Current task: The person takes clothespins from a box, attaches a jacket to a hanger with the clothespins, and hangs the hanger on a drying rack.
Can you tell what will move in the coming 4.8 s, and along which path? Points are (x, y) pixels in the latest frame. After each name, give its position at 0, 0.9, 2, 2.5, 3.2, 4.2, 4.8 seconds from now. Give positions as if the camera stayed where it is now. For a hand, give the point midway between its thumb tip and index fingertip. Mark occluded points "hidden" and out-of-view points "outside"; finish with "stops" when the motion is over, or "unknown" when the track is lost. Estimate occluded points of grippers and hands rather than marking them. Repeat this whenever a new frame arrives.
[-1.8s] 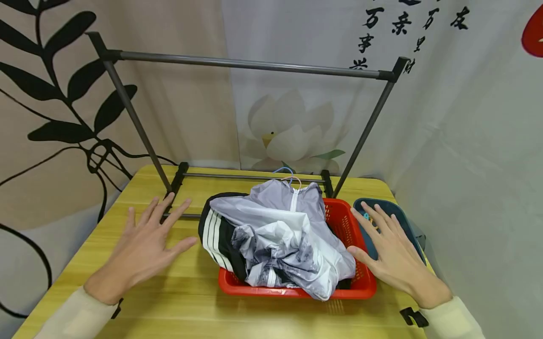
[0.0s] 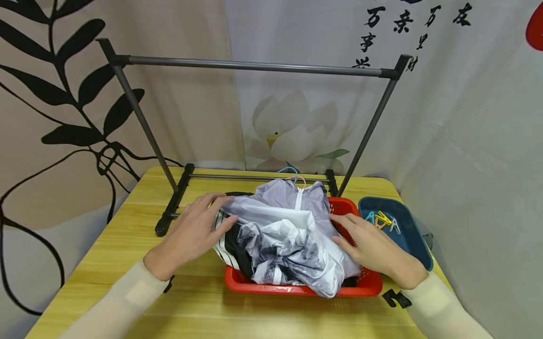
lavender and white jacket: (293, 235) (293, 235) (291, 235) (289, 231) (289, 220) (293, 218) (293, 206)
pink hanger: (301, 185) (301, 185) (298, 182) (300, 171) (300, 148) (296, 147) (314, 131)
left hand: (230, 208) (231, 206) (222, 208) (214, 206) (209, 189) (245, 185) (220, 171)
right hand: (326, 228) (325, 234) (323, 239) (324, 234) (338, 209) (342, 196) (354, 185)

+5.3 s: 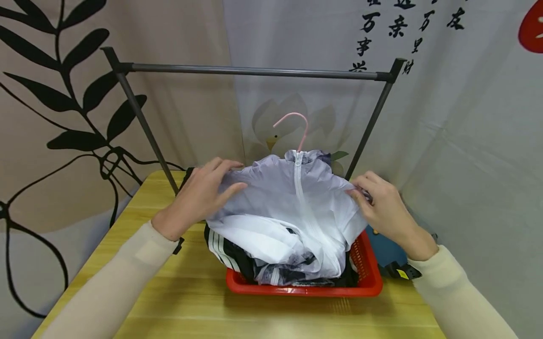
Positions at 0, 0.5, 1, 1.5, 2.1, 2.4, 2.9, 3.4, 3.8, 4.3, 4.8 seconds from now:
lavender and white jacket: (289, 215) (289, 212) (286, 210) (278, 201) (277, 200) (278, 201) (281, 208) (288, 202) (289, 201) (286, 209) (285, 212)
pink hanger: (300, 149) (302, 138) (295, 135) (274, 120) (275, 118) (278, 120) (289, 132) (309, 123) (312, 126) (305, 136) (299, 140)
left hand: (237, 178) (235, 183) (226, 175) (208, 165) (208, 162) (211, 163) (218, 167) (220, 196) (208, 189) (223, 170) (227, 177)
right hand: (343, 193) (349, 184) (345, 182) (357, 171) (351, 182) (347, 170) (343, 181) (359, 175) (361, 176) (358, 184) (354, 188)

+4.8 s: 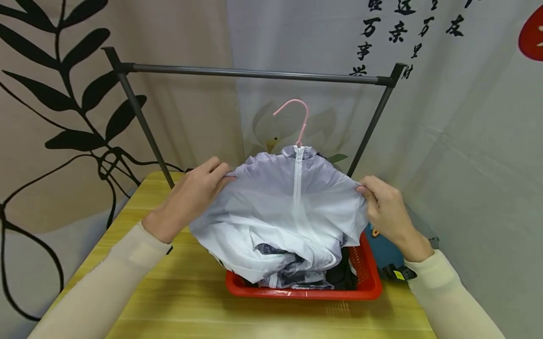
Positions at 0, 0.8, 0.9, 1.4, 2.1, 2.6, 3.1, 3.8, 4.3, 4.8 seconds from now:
pink hanger: (299, 143) (290, 145) (290, 145) (285, 144) (283, 146) stops
left hand: (226, 180) (216, 183) (216, 183) (212, 183) (210, 186) stops
right hand: (353, 192) (345, 193) (346, 192) (355, 186) (371, 197) (374, 210) (375, 216) (373, 220) (370, 225) (371, 226)

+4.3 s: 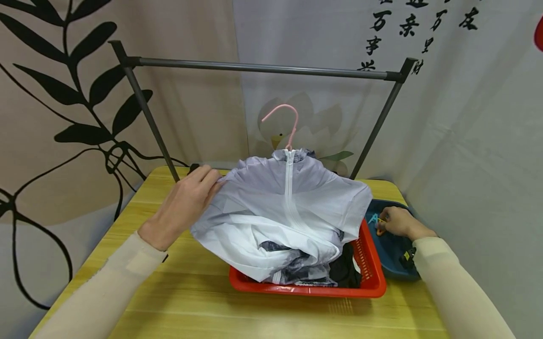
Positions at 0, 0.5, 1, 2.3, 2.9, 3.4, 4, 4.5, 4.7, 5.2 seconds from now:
pink hanger: (289, 147) (290, 148) (289, 147) (292, 154) stops
orange clothespin: (381, 226) (382, 225) (384, 222) (397, 209) (384, 202) (365, 200) (332, 196) (309, 189) (302, 182) (288, 169)
right hand: (374, 222) (374, 223) (378, 220) (384, 209) (370, 202) (349, 201) (323, 203) (301, 199) (294, 192) (279, 180)

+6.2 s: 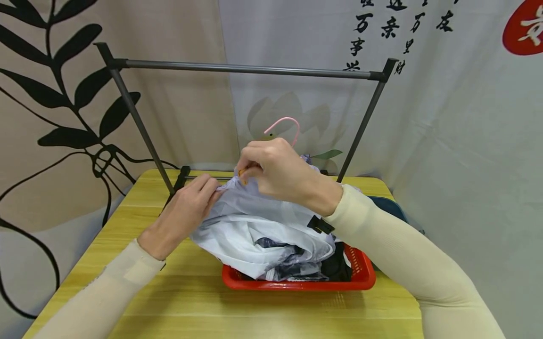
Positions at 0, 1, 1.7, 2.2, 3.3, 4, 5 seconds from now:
orange clothespin: (242, 174) (232, 174) (233, 177) (230, 177) stops
right hand: (235, 174) (224, 176) (224, 178) (241, 183) (292, 183) (320, 174) (344, 176)

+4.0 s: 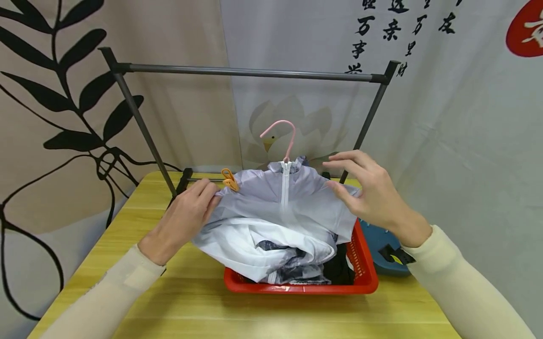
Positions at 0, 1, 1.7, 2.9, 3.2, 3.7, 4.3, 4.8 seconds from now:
right hand: (322, 177) (346, 178) (359, 185) (363, 210) (364, 212) (365, 217) stops

